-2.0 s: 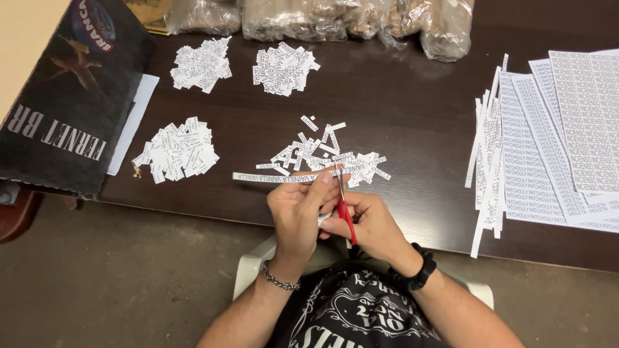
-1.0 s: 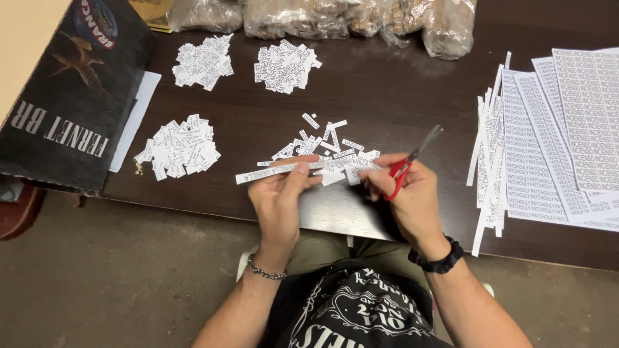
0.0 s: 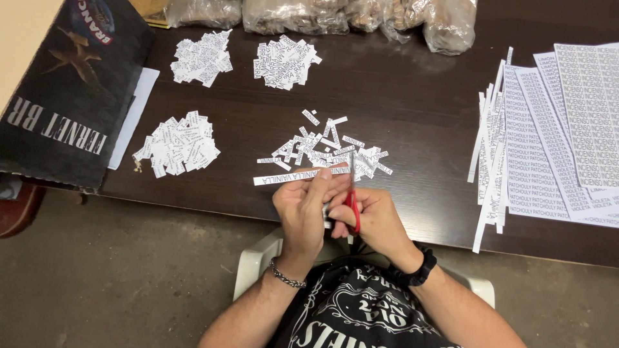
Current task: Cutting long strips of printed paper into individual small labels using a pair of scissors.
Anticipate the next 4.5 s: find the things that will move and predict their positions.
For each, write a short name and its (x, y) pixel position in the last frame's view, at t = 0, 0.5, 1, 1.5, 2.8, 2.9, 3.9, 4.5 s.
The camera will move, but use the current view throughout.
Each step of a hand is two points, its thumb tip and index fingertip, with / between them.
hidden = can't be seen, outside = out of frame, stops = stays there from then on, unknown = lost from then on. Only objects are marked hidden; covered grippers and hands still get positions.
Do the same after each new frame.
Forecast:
red-handled scissors: (352, 196) (414, 167) (354, 200) (392, 171) (379, 195) (402, 209) (412, 255) (396, 190)
printed paper strip: (302, 176) (323, 169) (333, 174) (330, 178) hidden hidden hidden hidden
left hand: (328, 167)/(339, 184) (319, 166)/(324, 168) (337, 170)/(346, 181) (343, 176)/(346, 171) (342, 160)/(328, 195) (361, 185)/(333, 209) (335, 231)/(349, 226) (354, 219)/(329, 188)
right hand: (327, 211)/(328, 210) (376, 167)/(384, 160) (325, 219)/(330, 215) (353, 179)/(360, 165) (371, 200)/(352, 219) (398, 211)/(374, 234) (410, 272)/(386, 276) (362, 202)/(362, 189)

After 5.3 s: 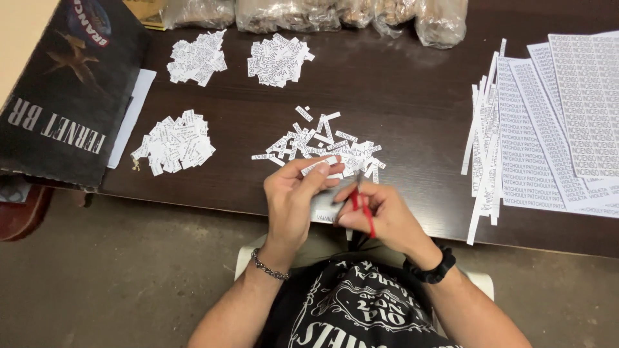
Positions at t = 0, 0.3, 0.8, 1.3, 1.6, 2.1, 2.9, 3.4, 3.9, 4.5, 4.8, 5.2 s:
red-handled scissors: (359, 200) (350, 197) (388, 182) (471, 227) (488, 276) (512, 280) (434, 236) (422, 226) (428, 206) (446, 171) (368, 207) (369, 203)
small paper label: (319, 165) (332, 169) (325, 160) hidden hidden hidden hidden hidden hidden hidden hidden hidden
printed paper strip: (470, 137) (470, 137) (470, 137) (470, 137) (470, 137) (470, 127) (416, 217) (376, 219) (333, 202) (311, 186) (301, 178) (301, 181)
left hand: (329, 164)/(333, 162) (347, 168)/(349, 168) (327, 164)/(314, 188) (357, 245)/(347, 196) (440, 212)/(455, 188) (458, 167)/(478, 162) (392, 225)/(392, 220) (381, 220)/(378, 224) (336, 218)/(334, 184) (345, 178)/(349, 192) (339, 167)/(345, 174) (340, 172)/(345, 181)
right hand: (335, 222)/(336, 198) (329, 217)/(333, 207) (379, 182)/(362, 188) (469, 233)/(430, 238) (491, 291)/(446, 283) (515, 299)/(466, 283) (406, 235)/(409, 228) (383, 226)/(395, 212) (382, 213)/(395, 200) (398, 174)/(410, 168) (344, 237)/(343, 210) (343, 229)/(343, 210)

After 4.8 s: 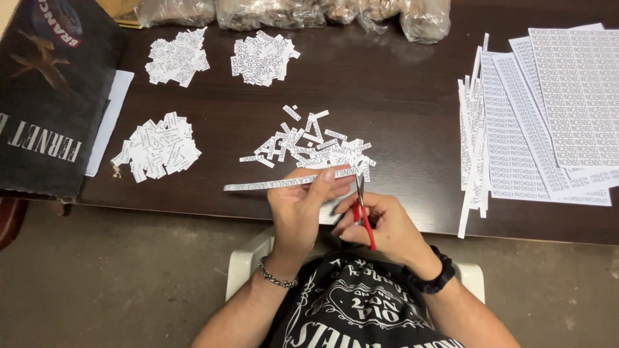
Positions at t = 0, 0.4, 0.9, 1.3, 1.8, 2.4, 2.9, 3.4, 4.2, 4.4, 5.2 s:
red-handled scissors: (361, 207) (362, 202) (406, 172) (353, 205) (354, 200) (413, 172) (351, 206) (354, 206) (412, 170) (363, 201) (350, 207)
printed paper strip: (292, 181) (293, 183) (306, 188) (297, 172) (308, 178) (312, 175) (320, 179) (318, 181) (322, 175) (313, 169) (327, 180)
left hand: (331, 168)/(337, 175) (333, 173)/(337, 182) (346, 183)/(345, 188) (321, 162)/(327, 168) (337, 171)/(341, 176) (330, 173)/(333, 177) (341, 175)/(344, 181) (336, 175)/(340, 181) (332, 171)/(334, 174) (320, 166)/(324, 170) (346, 172)/(351, 180)
right hand: (338, 239)/(336, 211) (337, 230)/(336, 210) (362, 178)/(375, 165) (329, 237)/(325, 210) (327, 223)/(333, 218) (372, 171)/(383, 161) (327, 227)/(333, 219) (326, 227)/(335, 226) (371, 171)/(379, 164) (343, 227)/(337, 203) (320, 228)/(327, 223)

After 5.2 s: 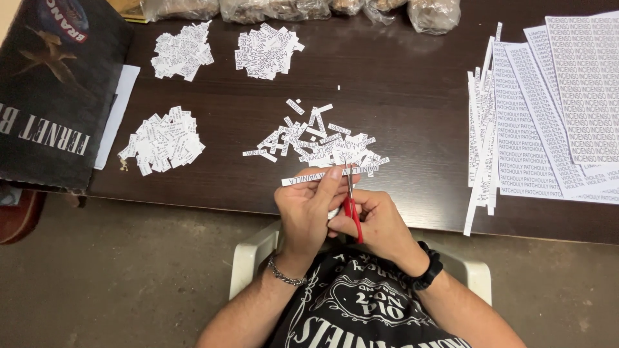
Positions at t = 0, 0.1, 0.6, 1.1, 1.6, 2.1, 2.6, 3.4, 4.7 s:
red-handled scissors: (351, 202) (354, 198) (410, 171) (353, 204) (354, 202) (400, 179) (396, 178) (353, 204) (518, 197)
printed paper strip: (327, 175) (314, 177) (338, 176) (349, 169) (347, 174) (350, 179) (350, 179) (343, 170) hidden
left hand: (346, 167)/(352, 175) (338, 165)/(343, 171) (342, 174)/(347, 170) (344, 171)/(349, 181) (340, 174)/(343, 184) (344, 175)/(336, 177) (344, 182)/(345, 179) (341, 167)/(344, 169) (347, 156)/(344, 145)
right hand: (321, 223)/(328, 219) (326, 217)/(330, 216) (367, 176)/(380, 164) (327, 229)/(330, 210) (327, 222)/(332, 215) (359, 188)/(369, 165) (355, 184)/(366, 162) (331, 229)/(331, 214) (515, 207)/(468, 196)

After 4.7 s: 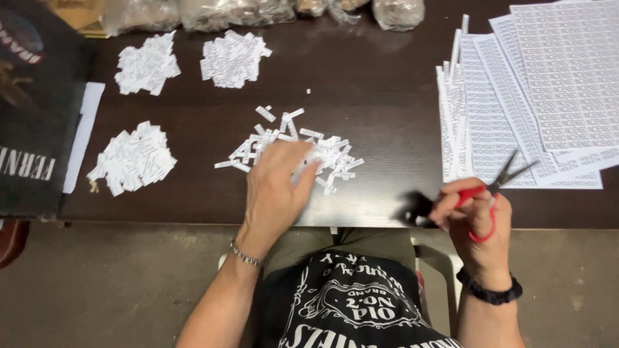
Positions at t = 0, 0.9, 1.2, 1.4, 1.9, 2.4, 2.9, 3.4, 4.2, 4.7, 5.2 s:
red-handled scissors: (488, 191) (497, 243) (470, 226) (469, 215) (421, 187) (391, 195) (340, 210) (335, 202) (384, 169) (327, 205) (329, 198)
printed paper strip: hidden (465, 217) (433, 207) (380, 192) (314, 187) (270, 170) (281, 178) (283, 179) (286, 177) (281, 165) (288, 173)
left hand: (316, 162)/(312, 150) (459, 221)/(460, 221) (420, 205)/(419, 209) (328, 175)/(330, 180) (348, 186)/(357, 191) (311, 166)/(321, 178) (321, 174)/(329, 181) (324, 167)/(336, 184) (322, 173)/(327, 173) (302, 165)/(313, 171) (313, 168)/(321, 176)
right hand: (485, 202)/(442, 192) (445, 242)/(473, 211) (433, 220)/(437, 211) (415, 213)/(430, 207) (375, 195)/(387, 189) (356, 206)/(366, 203) (311, 242)/(317, 218) (309, 227)/(315, 216) (340, 172)/(355, 162) (299, 238)/(301, 210) (302, 222)/(310, 216)

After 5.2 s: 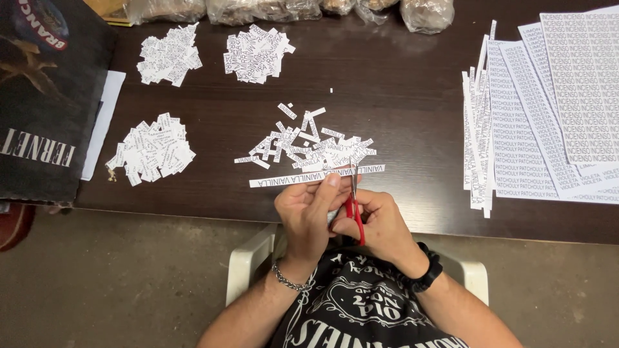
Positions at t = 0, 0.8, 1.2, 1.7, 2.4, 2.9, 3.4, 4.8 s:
red-handled scissors: (353, 203) (399, 178) (383, 190) (349, 205) (397, 179) (377, 193) (351, 205) (392, 180)
printed paper strip: (317, 176) (319, 181) (304, 169) (329, 178) (327, 185) (326, 168) (347, 175) (346, 186)
left hand: (341, 172)/(346, 180) (351, 179)/(355, 173) (314, 170)/(323, 182) (346, 175)/(351, 182) (347, 178)/(351, 180) (319, 173)/(326, 178) (348, 176)/(351, 181) (344, 197)/(347, 192)
right hand: (325, 225)/(332, 219) (359, 180)/(371, 168) (359, 208)/(354, 187) (327, 229)/(336, 221) (355, 184)/(364, 168) (354, 214)/(345, 189) (329, 231)/(335, 221) (351, 190)/(362, 166)

